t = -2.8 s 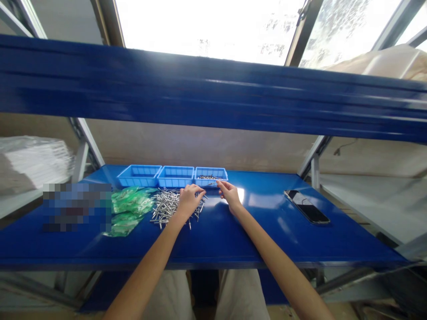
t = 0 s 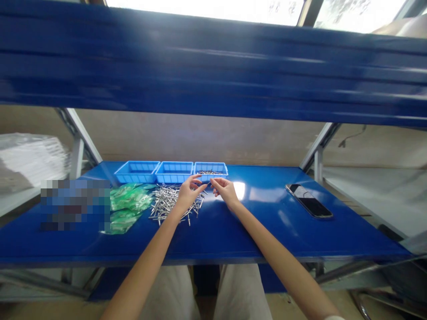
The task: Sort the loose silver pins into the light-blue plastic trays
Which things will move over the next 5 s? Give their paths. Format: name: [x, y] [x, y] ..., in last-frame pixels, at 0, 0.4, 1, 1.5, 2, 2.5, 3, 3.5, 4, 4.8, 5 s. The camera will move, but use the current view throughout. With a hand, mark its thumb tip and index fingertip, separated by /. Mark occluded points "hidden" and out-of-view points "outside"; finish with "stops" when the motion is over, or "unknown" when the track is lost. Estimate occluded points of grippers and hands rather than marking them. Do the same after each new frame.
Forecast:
silver pin: hidden hidden [206, 192] [205, 182] [208, 181] [214, 174] hidden hidden hidden hidden hidden
silver pin: hidden hidden hidden hidden hidden hidden hidden [203, 188] [207, 183] [215, 178] [212, 180]
left hand: [206, 184]/[201, 176] [195, 173]/[195, 172] [199, 176]/[199, 176] [202, 181]/[201, 178] [204, 182]/[202, 182] [193, 176]/[195, 175] [194, 176]/[197, 175] [200, 181]/[202, 179] [205, 184]/[204, 186] [201, 194]/[200, 193] [200, 194]/[199, 193]
right hand: [212, 180]/[210, 181] [212, 177]/[212, 172] [207, 192]/[208, 193] [207, 184]/[207, 185] [212, 177]/[211, 181] [216, 174]/[214, 172] [202, 195]/[200, 192] [206, 188]/[206, 189] [209, 182]/[208, 184] [214, 177]/[213, 178] [212, 178]/[211, 179]

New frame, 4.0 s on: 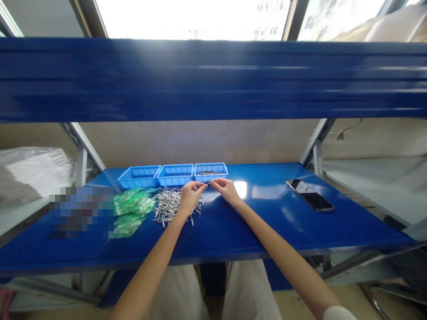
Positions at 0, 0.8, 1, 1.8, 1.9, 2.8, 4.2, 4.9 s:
silver pin: [208, 184] [215, 178] [213, 180] hidden hidden hidden hidden hidden
left hand: [207, 185]/[205, 187] [203, 194]/[202, 194] [202, 194]/[201, 194] [202, 193]/[201, 194] [201, 189]/[200, 190] [208, 186]/[207, 187] [194, 180]/[194, 177] [201, 189]/[204, 187]
right hand: [210, 182]/[209, 184] [215, 177]/[214, 179] [213, 179]/[212, 180] [217, 177]/[214, 174] [215, 180]/[213, 178] [209, 184]/[207, 185] [206, 194]/[203, 187] [214, 190]/[210, 188]

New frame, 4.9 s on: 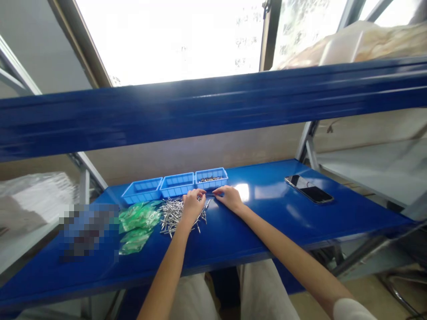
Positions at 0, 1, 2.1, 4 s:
left hand: [204, 195]/[207, 193] [215, 203]/[218, 203] [210, 194]/[210, 195] [196, 184]/[194, 186]
right hand: [217, 195]/[213, 194] [215, 189]/[213, 181] [214, 188]/[212, 183] unknown

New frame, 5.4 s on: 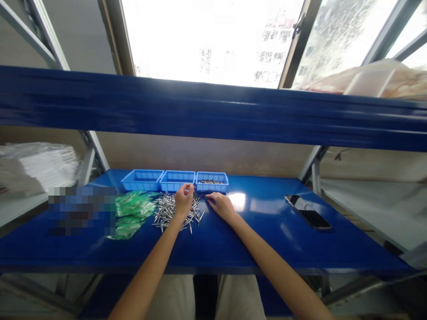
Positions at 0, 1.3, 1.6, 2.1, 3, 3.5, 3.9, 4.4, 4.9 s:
silver pin: hidden [208, 198] [210, 198] [212, 198] [208, 190] [212, 192] [208, 192] [213, 190] hidden
left hand: [193, 184]/[195, 189] [193, 185]/[196, 189] [193, 186]/[196, 189] [196, 187]/[199, 188] [206, 190]/[204, 192] [211, 196]/[208, 196] [206, 191]/[204, 192] [200, 191]/[201, 191] [192, 186]/[193, 186]
right hand: [209, 200]/[205, 197] [209, 201]/[205, 200] [212, 200]/[210, 199] [215, 199]/[214, 200] [210, 193]/[209, 194] [213, 191]/[212, 193] [209, 195]/[208, 196] [214, 190]/[212, 191] [215, 190]/[214, 182]

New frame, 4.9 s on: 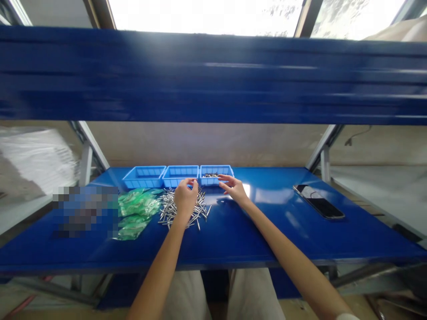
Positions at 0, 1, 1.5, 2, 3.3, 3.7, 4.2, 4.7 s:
left hand: [196, 181]/[196, 181] [196, 179]/[196, 178] [208, 188]/[209, 187] [211, 193]/[211, 195] [193, 181]/[194, 180] [194, 181]/[195, 181] [193, 178]/[198, 182] [195, 180]/[198, 183]
right hand: [219, 183]/[218, 176] [218, 192]/[218, 193] [213, 190]/[213, 191] [216, 186]/[214, 187] [218, 184]/[216, 179] [208, 201]/[203, 201] [212, 199]/[207, 197] [209, 200]/[203, 197]

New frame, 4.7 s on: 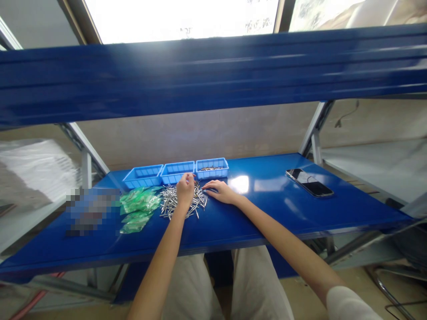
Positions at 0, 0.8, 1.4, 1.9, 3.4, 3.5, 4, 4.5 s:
silver pin: hidden [206, 190] [205, 191] [208, 187] [219, 171] [220, 168] hidden hidden
left hand: [192, 174]/[196, 177] [207, 192]/[204, 192] [205, 182]/[207, 181] [203, 181]/[205, 181] [193, 178]/[194, 176] [193, 177]/[193, 175] [190, 177]/[191, 174] [196, 178]/[198, 175]
right hand: [207, 192]/[202, 190] [209, 192]/[207, 191] [207, 194]/[206, 191] [210, 188]/[209, 188] [220, 172]/[218, 171] [221, 170]/[219, 167] [205, 192]/[199, 191] [214, 185]/[213, 185]

